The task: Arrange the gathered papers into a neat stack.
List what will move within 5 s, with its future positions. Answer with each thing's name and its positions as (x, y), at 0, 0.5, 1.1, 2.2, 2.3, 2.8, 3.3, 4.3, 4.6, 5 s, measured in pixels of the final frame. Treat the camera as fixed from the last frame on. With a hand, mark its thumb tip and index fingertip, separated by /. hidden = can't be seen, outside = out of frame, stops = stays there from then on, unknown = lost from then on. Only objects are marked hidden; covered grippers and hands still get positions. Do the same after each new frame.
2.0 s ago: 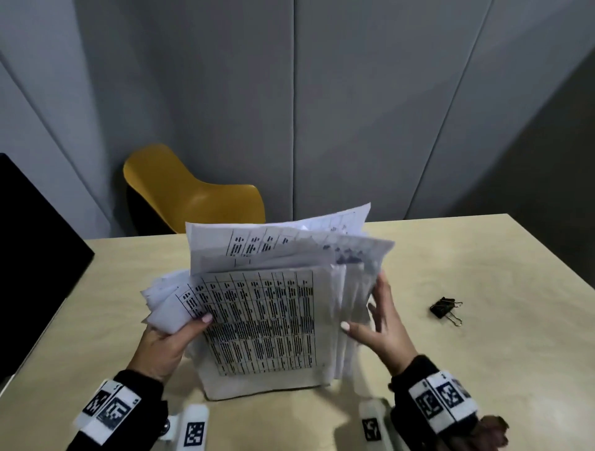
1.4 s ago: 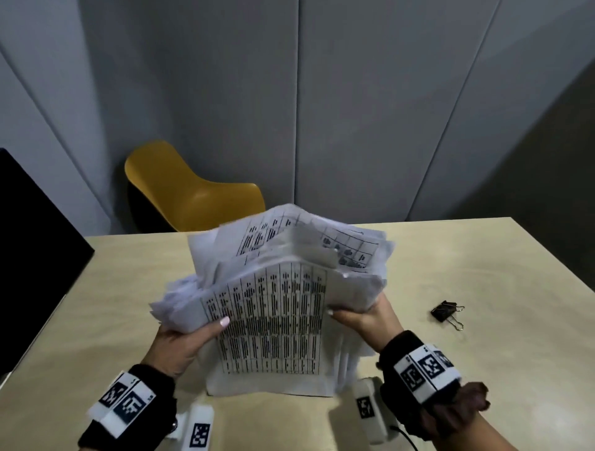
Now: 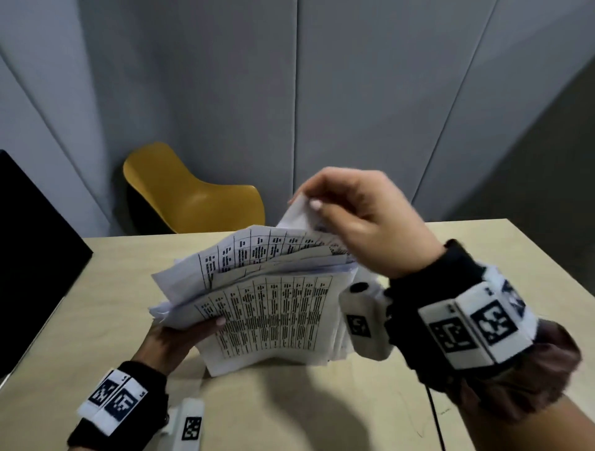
stack of printed papers: (270, 298) (260, 320) (263, 320) (284, 282) (284, 283) (286, 274) (290, 280) (281, 306) (286, 310) (285, 311)
left hand: (226, 328)/(217, 302) (219, 304)/(222, 300) (229, 307)/(236, 297) (236, 307)/(221, 271) (244, 303)/(227, 276) (247, 298)/(226, 273) (256, 312)/(208, 248) (228, 324)/(188, 246) (210, 313)/(173, 266) (186, 310)/(183, 301)
right hand: (315, 201)/(293, 204) (248, 233)/(221, 228) (274, 237)/(248, 239) (333, 297)/(343, 269) (327, 294)/(335, 276) (337, 296)/(342, 281) (325, 300)/(340, 269) (324, 313)/(341, 266) (342, 296)/(345, 286) (348, 297)/(344, 281)

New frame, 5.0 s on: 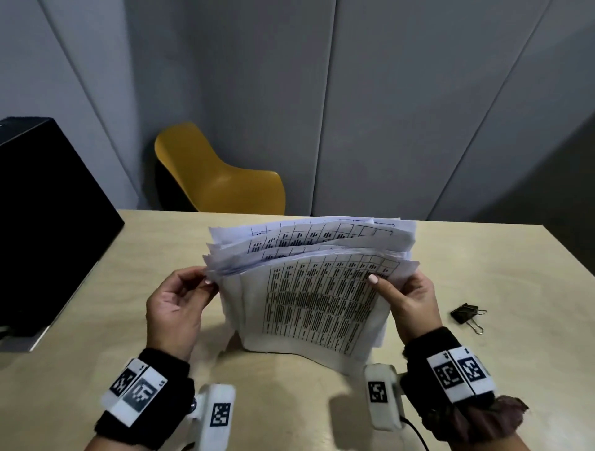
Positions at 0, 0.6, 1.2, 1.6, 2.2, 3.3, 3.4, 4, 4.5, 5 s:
stack of printed papers: (311, 293) (308, 290) (313, 277) (321, 276) (323, 275) (320, 278) (319, 281) (319, 290) (317, 290) (316, 303)
left hand: (218, 281)/(214, 274) (249, 311)/(225, 236) (258, 269)/(239, 238) (254, 255)/(228, 210) (263, 265)/(259, 236) (264, 269)/(246, 225) (265, 268)/(256, 222) (262, 272)/(242, 229) (272, 283)/(266, 265) (264, 293)/(261, 269)
right hand: (376, 285)/(371, 270) (367, 278)/(362, 262) (364, 270)/(379, 245) (381, 261)/(433, 212) (376, 268)/(387, 231) (375, 270)/(407, 223) (370, 268)/(406, 217) (379, 271)/(422, 221) (360, 287)/(373, 260) (360, 298)/(371, 273)

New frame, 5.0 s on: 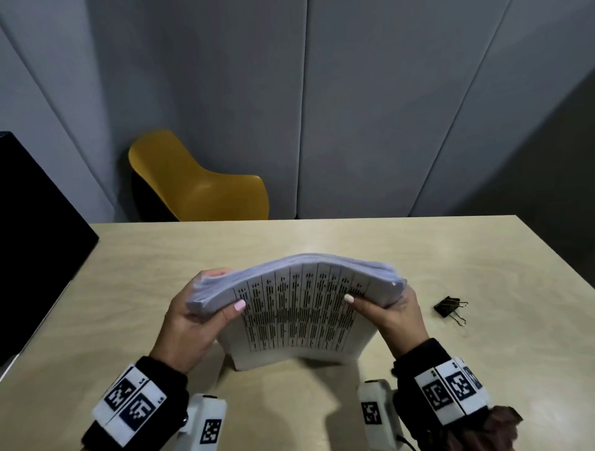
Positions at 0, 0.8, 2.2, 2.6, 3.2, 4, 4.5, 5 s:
stack of printed papers: (297, 310) (299, 303) (303, 298) (298, 299) stops
left hand: (244, 304)/(240, 279) (228, 248)/(218, 243) (259, 298)/(263, 287) (246, 288)/(212, 248) (232, 281)/(239, 240) (257, 296)/(224, 240) (264, 304)/(236, 254) (249, 296)/(222, 249)
right hand: (342, 302)/(351, 276) (380, 247)/(368, 256) (342, 297)/(351, 281) (357, 282)/(397, 237) (353, 276)/(355, 238) (338, 292)/(369, 237) (335, 294)/(347, 261) (339, 289)/(365, 244)

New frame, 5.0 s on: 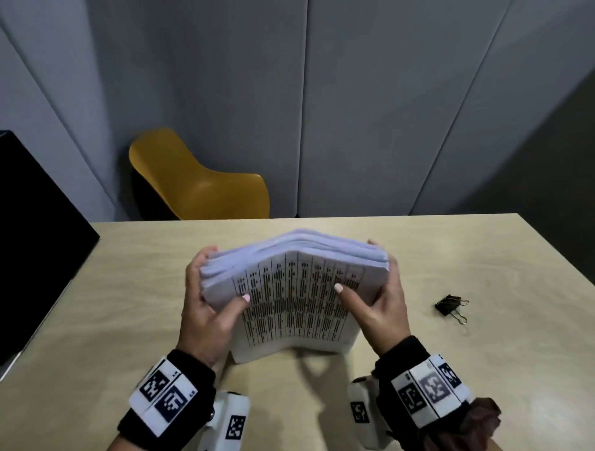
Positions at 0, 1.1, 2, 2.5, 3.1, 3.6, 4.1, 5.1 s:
stack of printed papers: (295, 296) (294, 295) (283, 285) (289, 294) (288, 313) (287, 309) stops
left hand: (248, 293)/(221, 246) (254, 288)/(254, 276) (213, 306)/(211, 284) (227, 316)/(225, 327) (198, 283)/(208, 278) (211, 274)/(212, 277) (209, 264)/(204, 269) (197, 265)/(210, 277)
right hand: (338, 286)/(364, 241) (332, 287)/(333, 274) (353, 306)/(352, 291) (348, 301)/(345, 297) (371, 284)/(371, 263) (362, 280)/(370, 265) (362, 265)/(373, 256) (376, 255)/(376, 281)

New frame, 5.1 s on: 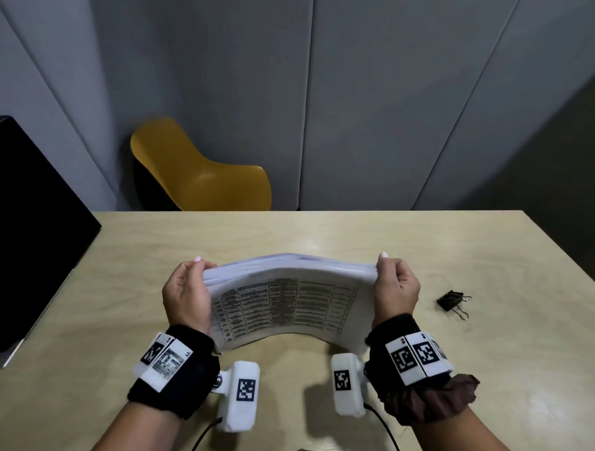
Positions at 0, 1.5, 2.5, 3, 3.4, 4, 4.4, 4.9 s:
stack of printed papers: (291, 299) (288, 295) (291, 297) (289, 301) (290, 299) (316, 289) (302, 293) (300, 299)
left hand: (201, 256)/(214, 268) (218, 301)/(200, 274) (231, 297)/(233, 294) (237, 311)/(237, 305) (240, 314)/(241, 309) (213, 323)/(232, 286) (259, 301)/(262, 283) (253, 280)/(243, 264)
right hand: (381, 249)/(380, 275) (357, 298)/(388, 258) (349, 299)/(349, 289) (342, 317)/(348, 303) (344, 295)/(403, 269) (354, 296)/(363, 299) (337, 297)/(344, 281) (349, 284)/(354, 264)

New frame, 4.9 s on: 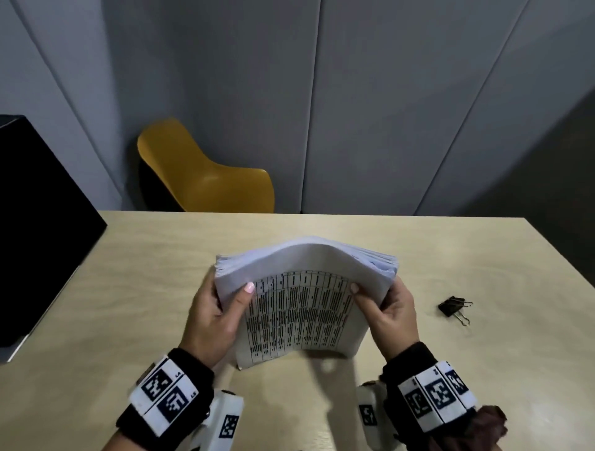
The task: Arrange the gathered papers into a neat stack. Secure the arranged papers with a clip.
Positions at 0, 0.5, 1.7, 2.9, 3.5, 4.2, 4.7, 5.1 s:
stack of printed papers: (303, 299) (300, 309) (303, 296) (305, 309) (292, 370) (294, 375) (298, 376) (291, 378)
black binder clip: (453, 307) (453, 307) (453, 307) (453, 307) (453, 307) (453, 302) (405, 294) (318, 341)
left hand: (257, 280)/(248, 263) (229, 267)/(246, 246) (246, 273)/(263, 240) (267, 320)/(264, 302) (270, 356)/(251, 347) (257, 360)/(250, 353) (263, 356)/(253, 349) (267, 356)/(245, 349)
right hand: (352, 285)/(357, 266) (385, 274)/(370, 245) (366, 274)/(370, 229) (338, 327)/(345, 303) (327, 365)/(334, 348) (453, 305)/(454, 316) (407, 306)/(407, 308) (306, 342)/(314, 341)

